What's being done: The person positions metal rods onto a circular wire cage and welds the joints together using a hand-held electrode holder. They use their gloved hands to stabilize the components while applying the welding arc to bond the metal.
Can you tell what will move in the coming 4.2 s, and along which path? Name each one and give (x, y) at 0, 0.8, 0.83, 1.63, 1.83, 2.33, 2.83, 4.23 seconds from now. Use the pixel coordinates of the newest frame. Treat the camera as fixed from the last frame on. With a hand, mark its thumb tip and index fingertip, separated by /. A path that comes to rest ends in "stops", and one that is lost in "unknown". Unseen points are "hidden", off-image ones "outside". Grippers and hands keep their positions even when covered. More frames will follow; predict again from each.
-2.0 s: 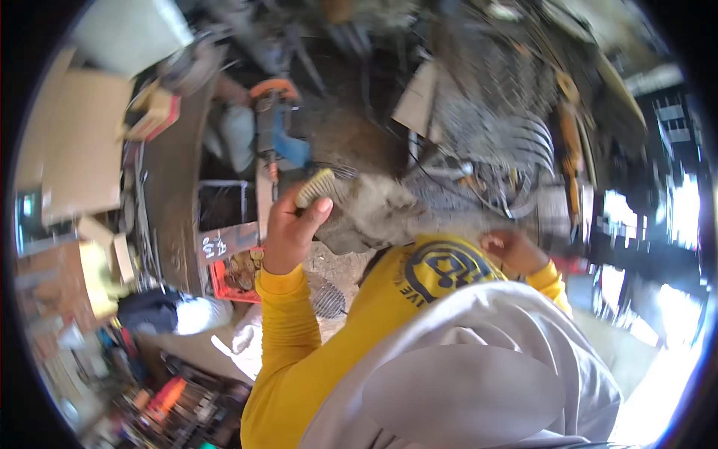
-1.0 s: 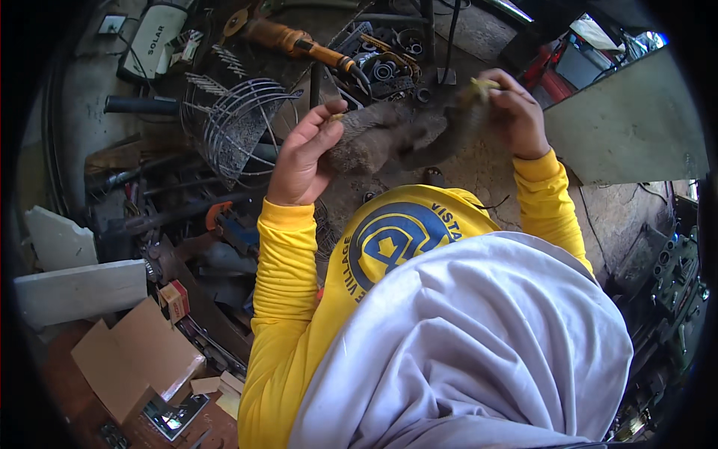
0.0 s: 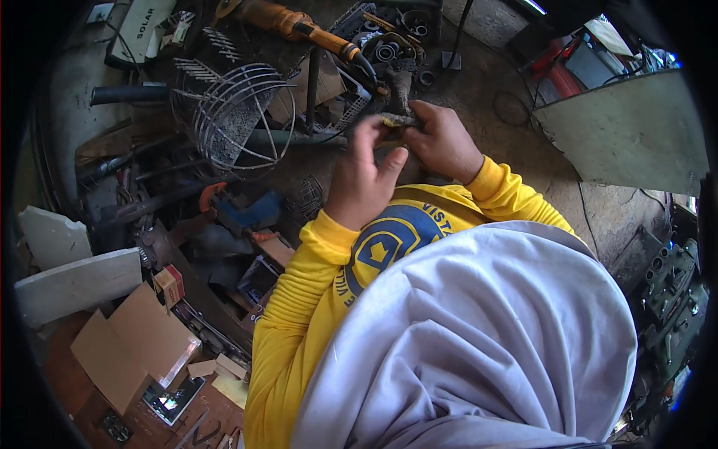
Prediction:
left hand: (401, 153)/(385, 120) (376, 153)/(380, 128) (375, 158)/(379, 134) (373, 125)/(376, 98) (383, 120)/(374, 84) (425, 75)/(427, 52) (411, 125)/(407, 113) (428, 116)/(426, 102)
right hand: (399, 135)/(405, 118) (374, 182)/(371, 164) (374, 186)/(370, 169) (356, 195)/(339, 174) (379, 154)/(385, 132) (399, 178)/(405, 167) (409, 139)/(400, 124) (428, 85)/(416, 51)

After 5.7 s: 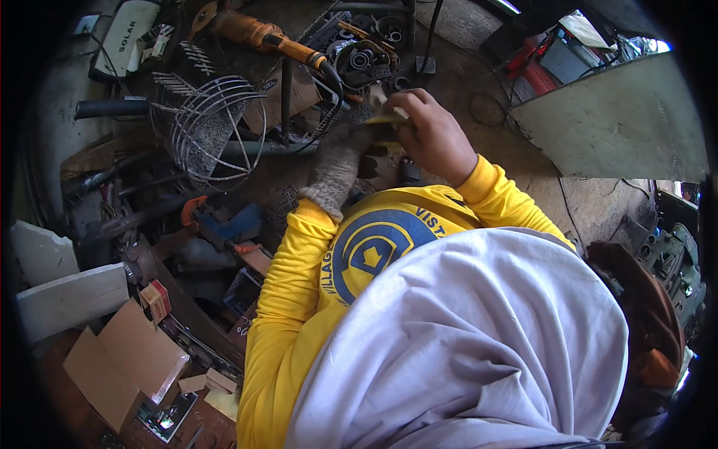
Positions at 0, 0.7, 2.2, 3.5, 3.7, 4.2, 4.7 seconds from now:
left hand: (372, 132)/(373, 129) (406, 168)/(401, 159) (433, 170)/(434, 157) (413, 128)/(409, 126) (391, 126)/(387, 124) (420, 134)/(416, 128) (430, 122)/(426, 120)
right hand: (397, 129)/(383, 109) (406, 98)/(386, 108) (387, 86)/(359, 97) (359, 152)/(354, 140) (372, 137)/(367, 124) (369, 164)/(367, 155) (397, 113)/(390, 113)

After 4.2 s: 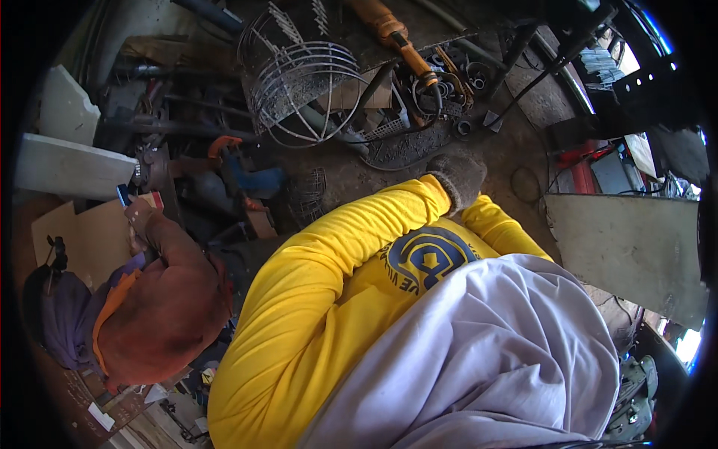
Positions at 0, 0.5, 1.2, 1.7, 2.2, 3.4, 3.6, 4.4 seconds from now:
orange angle grinder: (388, 27) (388, 27) (380, 23) (391, 16) (406, 12) stops
left hand: (475, 183)/(472, 176) (489, 177)/(486, 174) (468, 86)/(460, 74) (403, 134)/(395, 129) (362, 157)/(359, 157) (379, 137)/(371, 131) (394, 123)/(386, 118) (364, 84)/(361, 90)
right hand: (418, 186)/(419, 177) (467, 156)/(459, 153) (426, 95)/(420, 87) (428, 59)/(431, 64) (449, 44)/(449, 53) (460, 8)/(460, 1) (465, 22)/(464, 18) (397, 111)/(378, 108)

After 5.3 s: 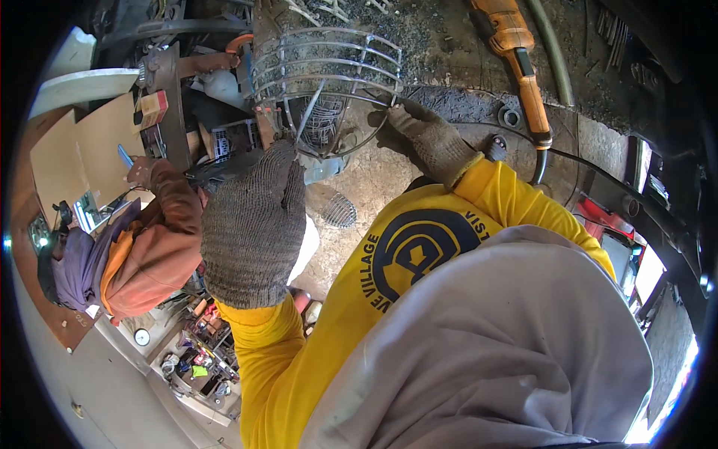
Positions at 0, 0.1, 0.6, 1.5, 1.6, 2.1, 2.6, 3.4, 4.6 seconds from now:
short metal rod: (310, 109) (309, 110) (310, 109) (322, 110) (322, 110) (326, 109) (328, 106) (321, 108) (317, 105)
left hand: (292, 170)/(283, 151) (287, 169)/(280, 146) (292, 180)/(286, 150) (320, 170)/(309, 145) (320, 171)/(309, 148) (326, 171)/(312, 150) (325, 175)/(311, 149) (317, 161)/(308, 147) (322, 160)/(310, 142)
right hand: (394, 108)/(378, 110) (393, 108)/(376, 108) (389, 102)/(374, 108) (394, 107)/(378, 109) (392, 108)/(378, 108) (399, 129)/(419, 98) (387, 115)/(398, 82) (465, 140)/(469, 119) (385, 99)/(383, 76)

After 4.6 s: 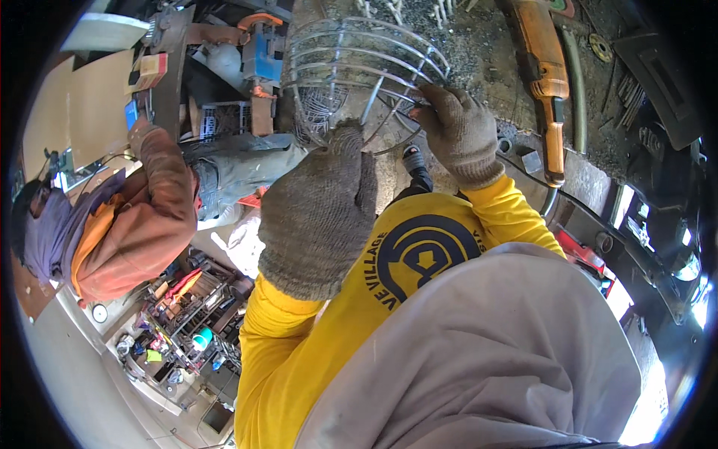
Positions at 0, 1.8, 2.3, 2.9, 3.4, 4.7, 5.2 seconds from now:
short metal rod: (371, 101) (373, 100) (367, 107) (367, 110) (366, 106) (350, 108) (367, 107)
black electrode holder with welding rod: (654, 274) (654, 274) (654, 274) (654, 274) (654, 274) (660, 299) (669, 321)
left hand: (364, 160)/(354, 137) (356, 156)/(346, 141) (357, 160)/(348, 146) (355, 168)/(347, 149) (353, 160)/(343, 142) (342, 149)/(332, 137) (355, 156)/(348, 143)
right hand: (419, 110)/(424, 88) (445, 144)/(448, 130) (451, 152)/(448, 144) (473, 154)/(467, 144) (608, 229)/(604, 210) (629, 241)/(632, 253) (640, 293)/(661, 265)

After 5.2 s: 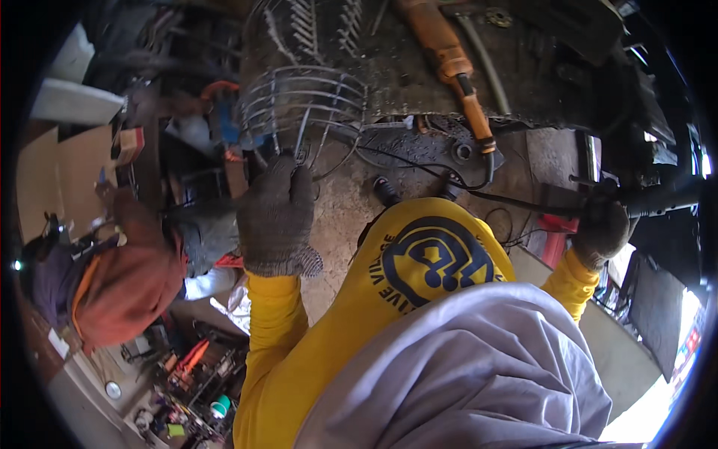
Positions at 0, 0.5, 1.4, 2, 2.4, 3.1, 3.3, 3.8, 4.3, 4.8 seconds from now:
black electrode holder with welding rod: (654, 200) (581, 140) (558, 123) (554, 116) (548, 118) (547, 118) (548, 121) (546, 125) (542, 127) (538, 127)
left hand: (302, 172)/(294, 164) (298, 176)/(288, 171) (284, 179)/(277, 168) (291, 183)/(283, 172) (294, 183)/(286, 170) stops
right hand: (617, 205)/(628, 170) (560, 183)/(546, 150) (544, 168)/(529, 148) (538, 161)/(521, 138) (533, 163)/(516, 138) (535, 168)/(519, 146) (533, 171)/(523, 149) (532, 173)/(522, 154) (528, 178)/(517, 161) (524, 180)/(514, 159)

